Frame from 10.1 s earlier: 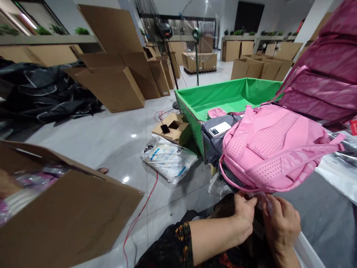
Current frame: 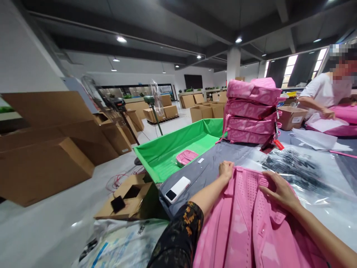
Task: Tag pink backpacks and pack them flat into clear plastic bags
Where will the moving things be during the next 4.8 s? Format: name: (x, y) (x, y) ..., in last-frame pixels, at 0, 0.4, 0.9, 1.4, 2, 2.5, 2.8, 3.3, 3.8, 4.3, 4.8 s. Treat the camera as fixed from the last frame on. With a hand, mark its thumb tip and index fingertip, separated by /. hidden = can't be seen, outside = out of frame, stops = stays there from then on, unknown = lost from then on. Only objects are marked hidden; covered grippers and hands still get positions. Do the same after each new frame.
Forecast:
pink backpack: (251, 223) (257, 239) (257, 244) (262, 233) (256, 223) (260, 227) (268, 236) (262, 238) (268, 261) (263, 261) (255, 236)
left hand: (234, 163)/(235, 168) (240, 199)/(243, 188) (248, 191)/(243, 182) (254, 198)/(253, 186) (260, 199)/(255, 188) (255, 190)/(255, 182) (259, 192)/(255, 185) outside (270, 256)/(271, 234) outside/(273, 247) (269, 216)/(265, 196)
right hand: (261, 186)/(261, 176) (268, 211)/(267, 197) (258, 188)/(264, 191) (279, 185)/(274, 183) (243, 174)/(243, 171) (236, 182)/(233, 177) outside (253, 258)/(243, 234) outside outside (263, 218)/(258, 206)

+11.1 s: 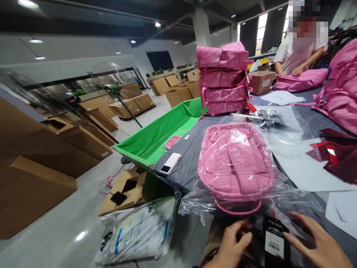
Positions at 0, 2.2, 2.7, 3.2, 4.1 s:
pink backpack: (235, 164) (235, 164) (239, 166) (243, 168) (236, 158)
clear plastic bag: (240, 175) (249, 163) (246, 170) (244, 177) (242, 169)
left hand: (246, 229)/(249, 225) (294, 181)/(294, 173) unknown

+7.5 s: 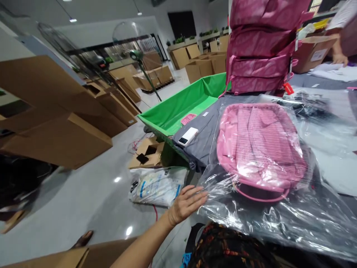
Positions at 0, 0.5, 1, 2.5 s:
clear plastic bag: (262, 170) (261, 163) (262, 162) (261, 154)
left hand: (200, 202)/(206, 200) (204, 167)/(207, 170) (265, 193)/(260, 182) (256, 180)/(249, 183)

